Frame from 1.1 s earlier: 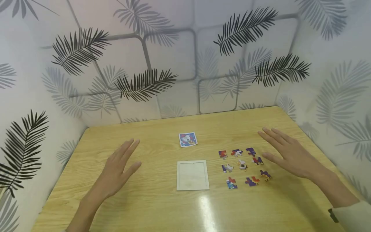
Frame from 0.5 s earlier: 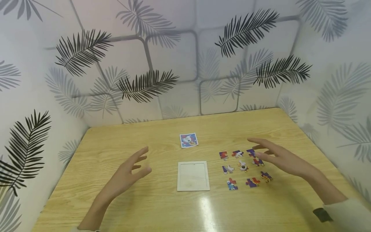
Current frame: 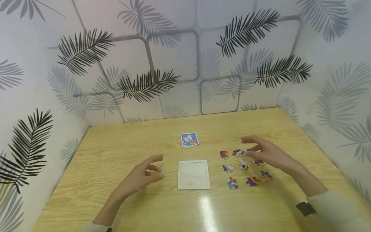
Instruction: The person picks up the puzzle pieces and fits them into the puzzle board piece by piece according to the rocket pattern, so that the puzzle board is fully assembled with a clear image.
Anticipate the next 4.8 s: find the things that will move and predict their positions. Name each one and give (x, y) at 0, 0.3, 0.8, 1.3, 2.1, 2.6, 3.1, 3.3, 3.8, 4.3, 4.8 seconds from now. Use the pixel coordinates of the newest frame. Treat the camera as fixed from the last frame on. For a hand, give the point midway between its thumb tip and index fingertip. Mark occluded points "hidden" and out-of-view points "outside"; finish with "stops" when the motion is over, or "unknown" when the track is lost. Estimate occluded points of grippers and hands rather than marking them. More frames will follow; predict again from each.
red and purple corner puzzle piece: (224, 154) (224, 154) (224, 154) (224, 154) (224, 154) (223, 154) (222, 153) (223, 153) (223, 153) (219, 154) (210, 155)
left hand: (166, 162) (173, 165) (182, 168) stops
right hand: (239, 143) (234, 143) (230, 142) (227, 143) (222, 149) (221, 151) (221, 152) (221, 152) (221, 150) (217, 150) (209, 150)

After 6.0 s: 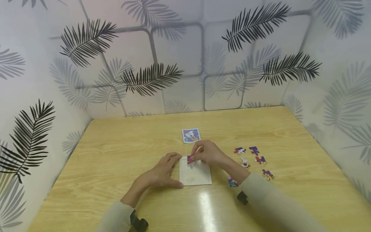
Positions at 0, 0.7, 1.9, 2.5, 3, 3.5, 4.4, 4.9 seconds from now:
right hand: (192, 154) (188, 157) (188, 160) (188, 160) (188, 159) (188, 159) (193, 158) (195, 157)

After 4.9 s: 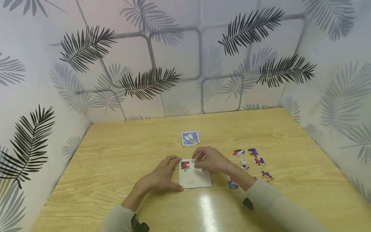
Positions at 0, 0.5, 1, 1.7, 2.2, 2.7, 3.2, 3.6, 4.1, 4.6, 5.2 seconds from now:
right hand: (194, 159) (197, 158) (201, 157) (208, 154) (213, 152) (221, 150) (229, 147) (233, 145) (235, 147) (237, 149) (236, 150)

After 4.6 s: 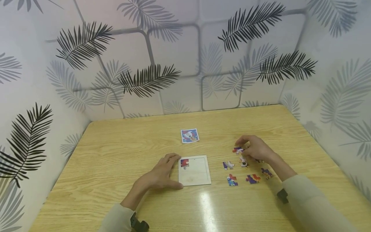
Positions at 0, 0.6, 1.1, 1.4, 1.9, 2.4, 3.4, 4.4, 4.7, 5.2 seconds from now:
purple, white and red edge puzzle piece: (238, 150) (239, 149) (239, 147) (238, 147) (234, 147) (230, 148) (216, 153) (205, 159) (203, 159) (200, 160)
right hand: (236, 147) (236, 147) (235, 146) (235, 144) (232, 142) (228, 143) (218, 148) (207, 153) (206, 153) (203, 154)

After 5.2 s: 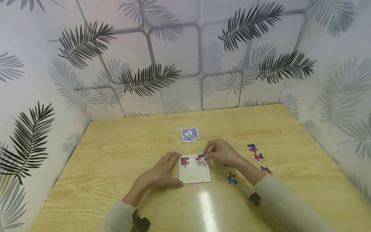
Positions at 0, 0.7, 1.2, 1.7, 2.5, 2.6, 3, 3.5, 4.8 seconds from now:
purple, white and red edge puzzle piece: (201, 158) (195, 159) stops
right hand: (204, 153) (198, 154) (196, 154) (195, 154) (195, 154) (194, 155) (193, 157) stops

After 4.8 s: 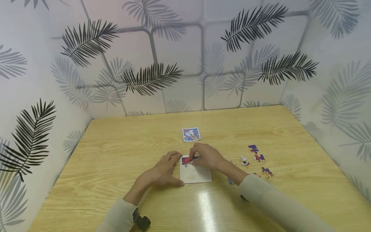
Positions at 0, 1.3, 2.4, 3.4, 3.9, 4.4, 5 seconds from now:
right hand: (192, 159) (204, 149) (220, 146) (233, 144) (242, 145) (247, 144) (247, 145)

